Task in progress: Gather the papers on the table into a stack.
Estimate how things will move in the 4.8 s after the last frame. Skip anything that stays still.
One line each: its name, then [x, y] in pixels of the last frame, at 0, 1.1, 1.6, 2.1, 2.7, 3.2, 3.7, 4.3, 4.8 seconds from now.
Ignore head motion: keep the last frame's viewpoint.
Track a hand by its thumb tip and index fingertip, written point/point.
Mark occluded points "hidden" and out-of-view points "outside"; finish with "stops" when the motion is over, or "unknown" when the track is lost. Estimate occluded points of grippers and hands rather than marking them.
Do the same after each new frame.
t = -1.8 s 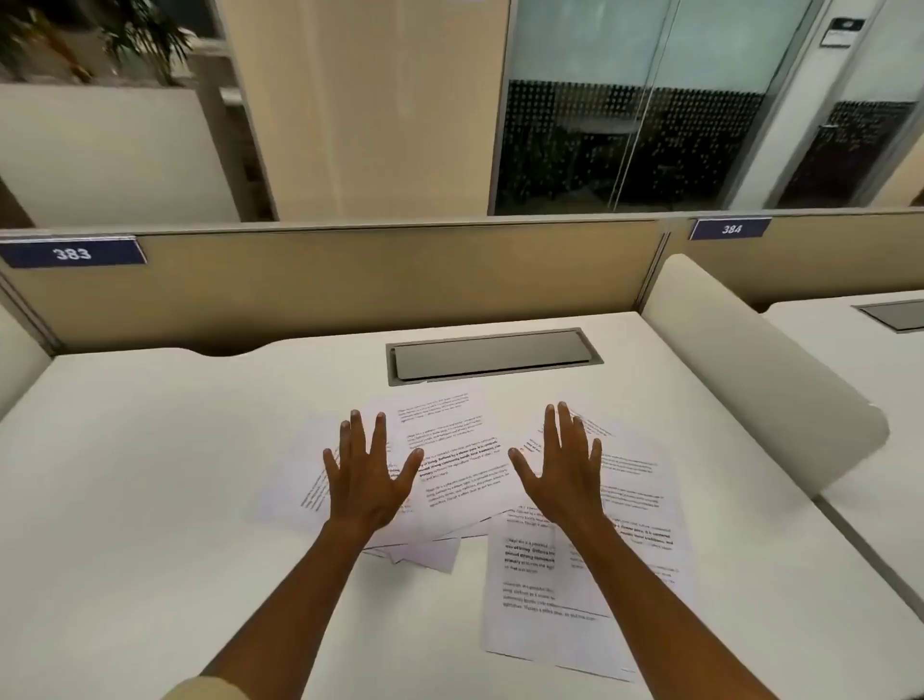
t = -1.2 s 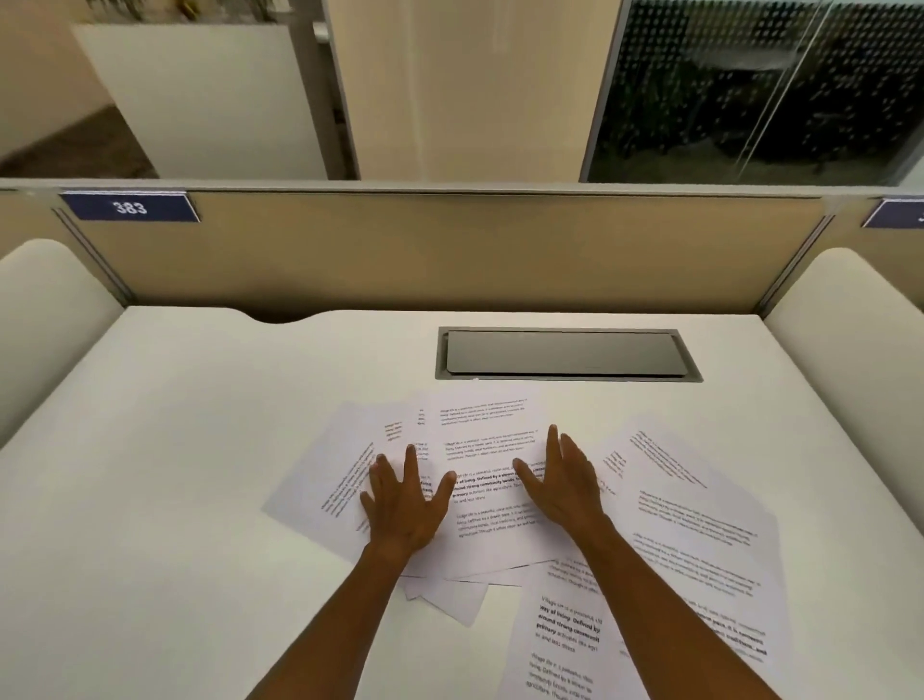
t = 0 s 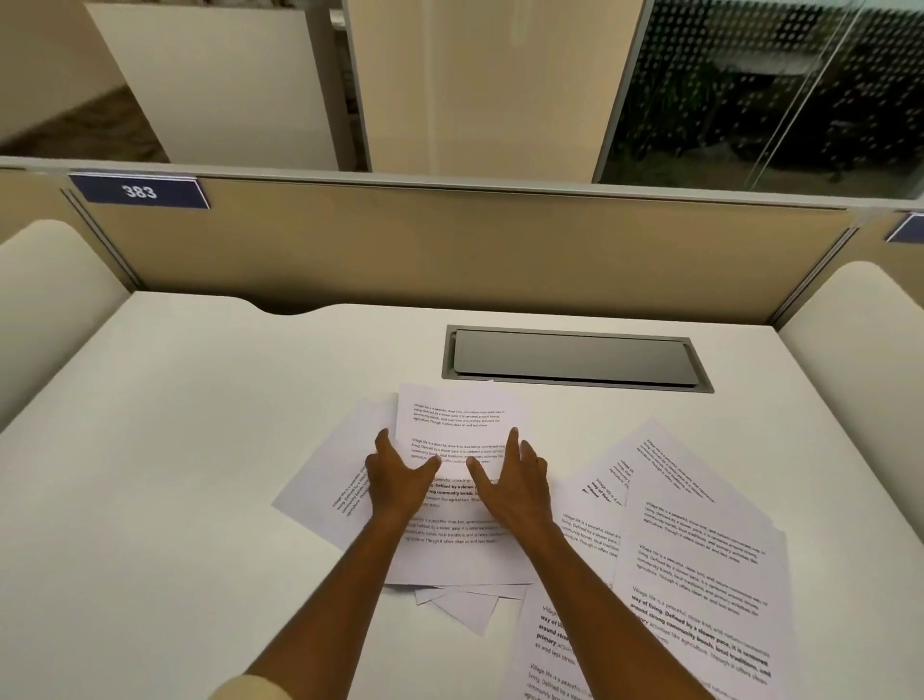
stack of printed white papers: [459, 483] [463, 485] [457, 495] [425, 518] [420, 527] [419, 536] [415, 543] [406, 510] [407, 421]
left hand: [440, 458]/[385, 432] [415, 480]/[414, 465] [395, 498]/[354, 484] [380, 499]/[320, 487] [357, 487]/[322, 479] [358, 468]/[325, 486] [359, 494]/[338, 494] [364, 487]/[355, 463] [372, 396]/[356, 384]
right hand: [470, 459]/[516, 427] [496, 451]/[528, 428] [496, 451]/[508, 447] [456, 473]/[473, 443] [450, 471]/[471, 444] [436, 473]/[467, 462] [436, 489]/[463, 467] [438, 465]/[462, 440] [459, 386]/[474, 381]

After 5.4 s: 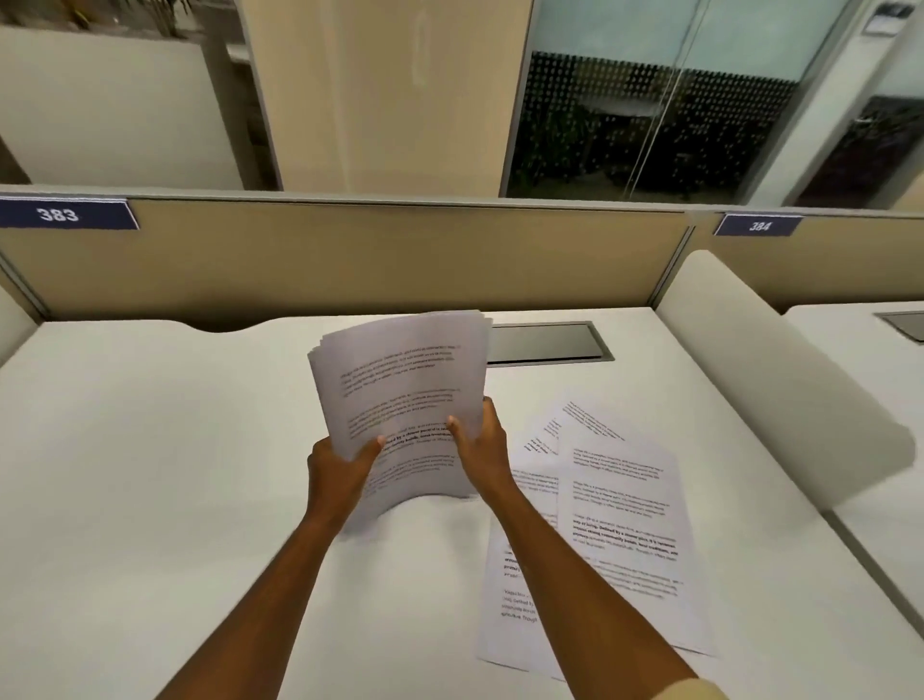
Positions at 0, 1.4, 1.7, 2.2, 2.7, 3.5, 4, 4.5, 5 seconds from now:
stack of printed white papers: [407, 419] [633, 540] [620, 533] [576, 563] [568, 568] [560, 571] [555, 565] [562, 540] [575, 477]
loose printed white sheets: [592, 534] [592, 534] [586, 531] [585, 541] [579, 548] [579, 541] [579, 535] [587, 520] hidden
left hand: [384, 438]/[371, 430] [606, 509]/[587, 490] [580, 515]/[562, 483] [546, 528]/[514, 509] [554, 532]/[526, 515] [543, 523]/[510, 503] [548, 510]/[500, 506] [523, 498]/[515, 492] [552, 418]/[552, 420]
right hand: [451, 415]/[464, 402] [677, 523]/[693, 519] [672, 527]/[683, 518] [622, 549]/[630, 549] [606, 560]/[635, 555] [597, 537]/[621, 545] [588, 532]/[616, 526] [607, 519]/[615, 515] [627, 489]/[622, 483]

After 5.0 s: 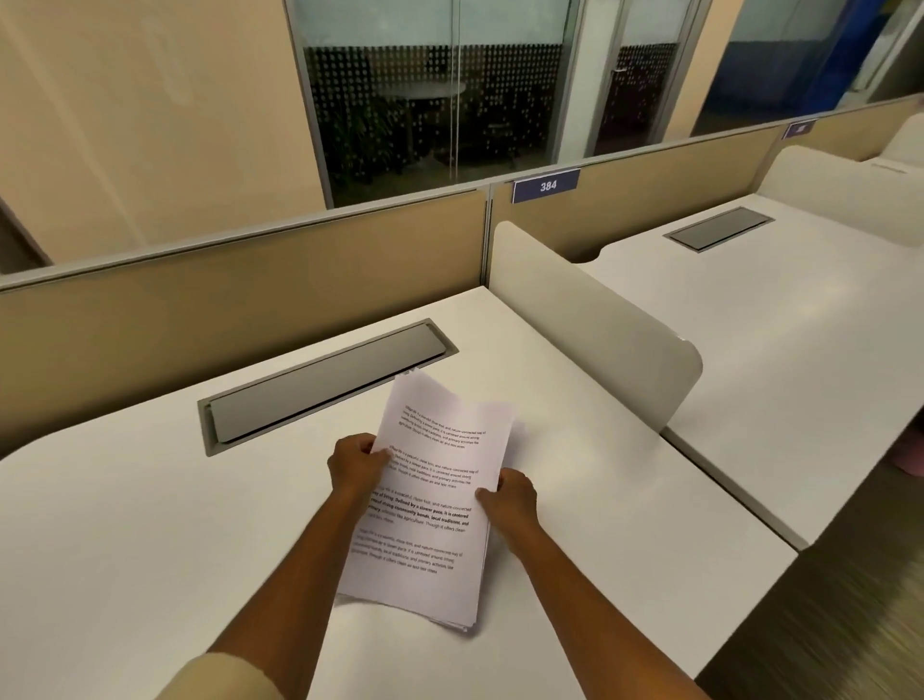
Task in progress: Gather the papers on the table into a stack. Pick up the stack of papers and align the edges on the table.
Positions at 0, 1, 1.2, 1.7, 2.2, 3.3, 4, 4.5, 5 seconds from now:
stack of printed white papers: [430, 502] [424, 511] [411, 520] [323, 510] [180, 499] [209, 525] [207, 526] [209, 521] [219, 506]
left hand: [389, 449]/[390, 451] [406, 463]/[376, 453] [385, 491]/[367, 477] [258, 499]/[251, 478] [78, 524]/[68, 506] [128, 528]/[113, 519] [62, 481]/[94, 490] [55, 460]/[85, 488] [165, 498]/[134, 487]
right hand: [482, 493]/[479, 486] [455, 471]/[484, 458] [443, 475]/[474, 452] [366, 447]/[374, 437] [246, 439]/[260, 420] [270, 479]/[287, 453] [247, 424]/[281, 404] [269, 388]/[276, 414] [252, 443]/[285, 418]

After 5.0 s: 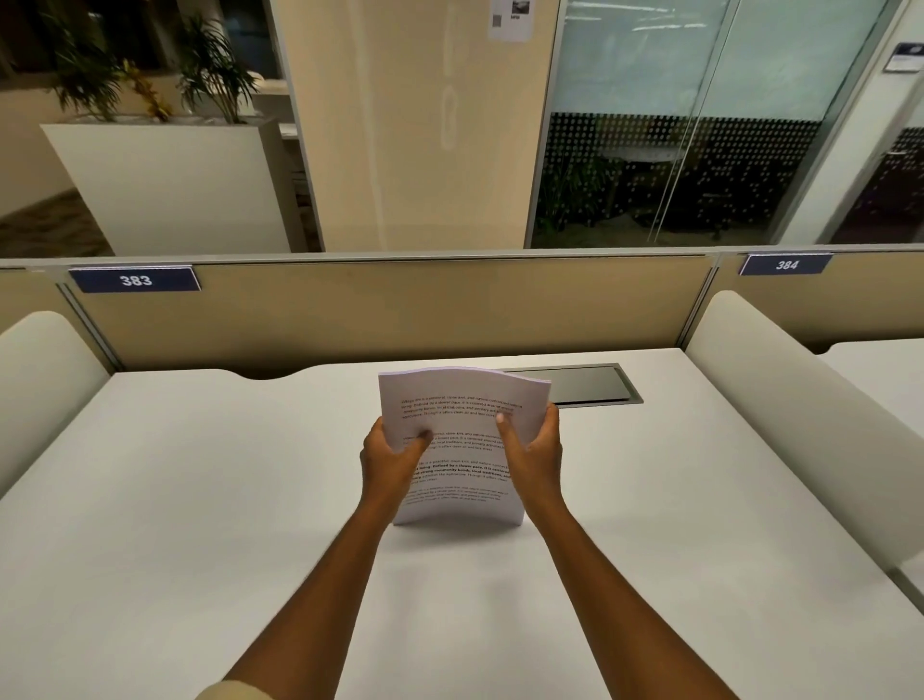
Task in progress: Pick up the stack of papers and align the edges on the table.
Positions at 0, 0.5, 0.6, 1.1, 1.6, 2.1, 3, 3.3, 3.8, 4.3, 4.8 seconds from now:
stack of printed white papers: [462, 449] [458, 430] [459, 441] [460, 455] [469, 427] [466, 427] [482, 441] [477, 456] [472, 474] [473, 471] [467, 432]
left hand: [429, 428]/[410, 413] [407, 418]/[405, 408] [409, 428]/[407, 418] [412, 458]/[408, 439] [409, 414]/[414, 411] [427, 389]/[435, 395] [403, 451]/[405, 434] [399, 455]/[403, 444] [396, 475]/[396, 458] [397, 475]/[397, 456] [405, 391]/[403, 390]
right hand: [503, 410]/[525, 401] [509, 409]/[517, 401] [509, 420]/[518, 406] [509, 441]/[518, 429] [524, 408]/[561, 388] [513, 367]/[519, 357] [561, 405]/[559, 405] [558, 429]/[556, 424] [551, 452]/[554, 444] [550, 457]/[555, 446] [550, 455]/[578, 432]

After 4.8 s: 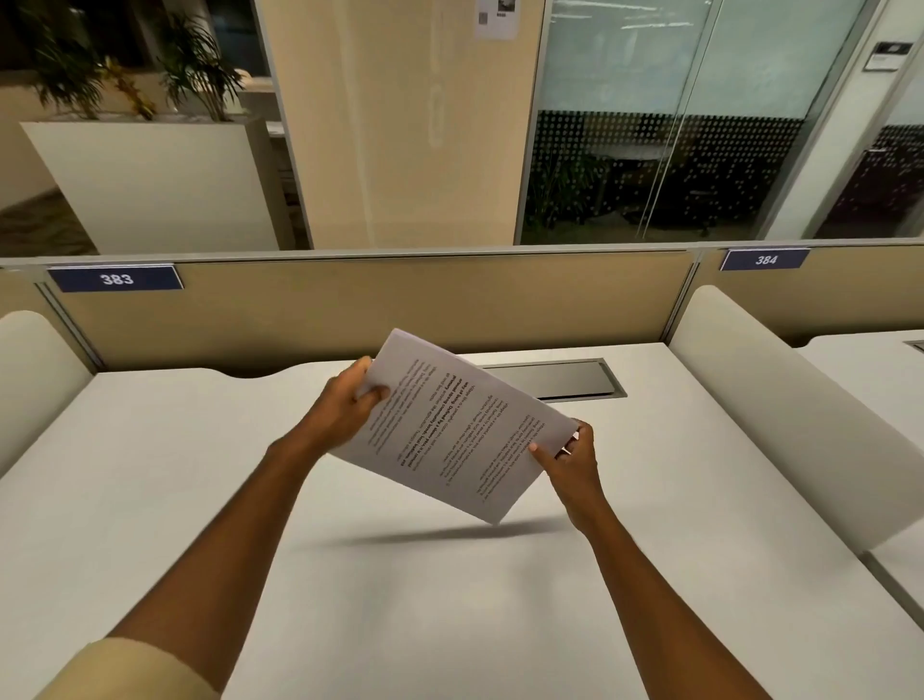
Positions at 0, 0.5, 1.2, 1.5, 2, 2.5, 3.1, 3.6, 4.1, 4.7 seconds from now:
stack of printed white papers: [448, 426] [465, 429] [480, 426] [478, 432] [477, 448] [475, 448] [472, 408] [459, 421] [478, 431] [471, 450]
left hand: [385, 386]/[384, 384] [431, 369]/[426, 368] [424, 397]/[415, 381] [426, 423]/[433, 413] [421, 451]/[427, 434] [419, 455]/[424, 438] [425, 373]/[419, 380] [448, 373]/[435, 381] [395, 415]/[381, 411] [394, 455]/[398, 442]
right hand: [531, 447]/[558, 424] [507, 387]/[511, 371] [534, 388]/[531, 383] [536, 401]/[533, 396] [529, 433]/[530, 422] [528, 443]/[528, 432] [543, 411]/[578, 390] [513, 380]/[522, 366] [542, 392]/[542, 390] [544, 426]/[545, 425]

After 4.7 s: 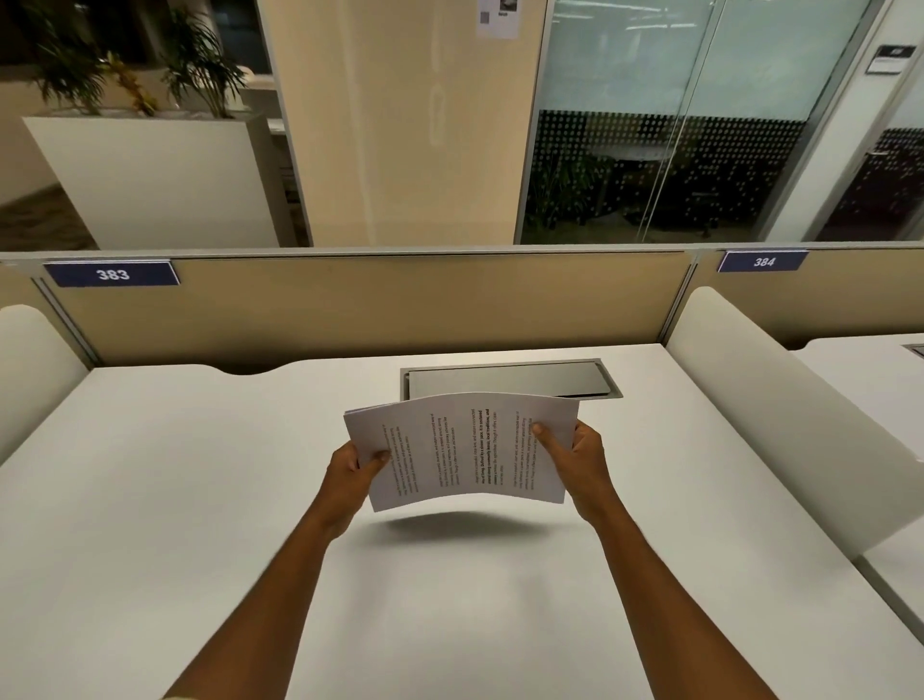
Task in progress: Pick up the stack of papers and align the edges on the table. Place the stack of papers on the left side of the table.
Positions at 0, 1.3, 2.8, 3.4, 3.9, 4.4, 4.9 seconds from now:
stack of printed white papers: [463, 449] [454, 457] [479, 480] [439, 502] [373, 526] [283, 502] [155, 467]
left hand: [386, 453]/[391, 439] [383, 429]/[388, 422] [391, 480]/[394, 471] [367, 502]/[362, 498] [301, 527]/[292, 523] [209, 507]/[202, 505] [84, 462]/[80, 459]
right hand: [536, 425]/[537, 424] [532, 450]/[535, 440] [521, 466]/[518, 457] [480, 492]/[484, 482] [426, 500]/[429, 494] [341, 470]/[343, 461] [222, 449]/[229, 439]

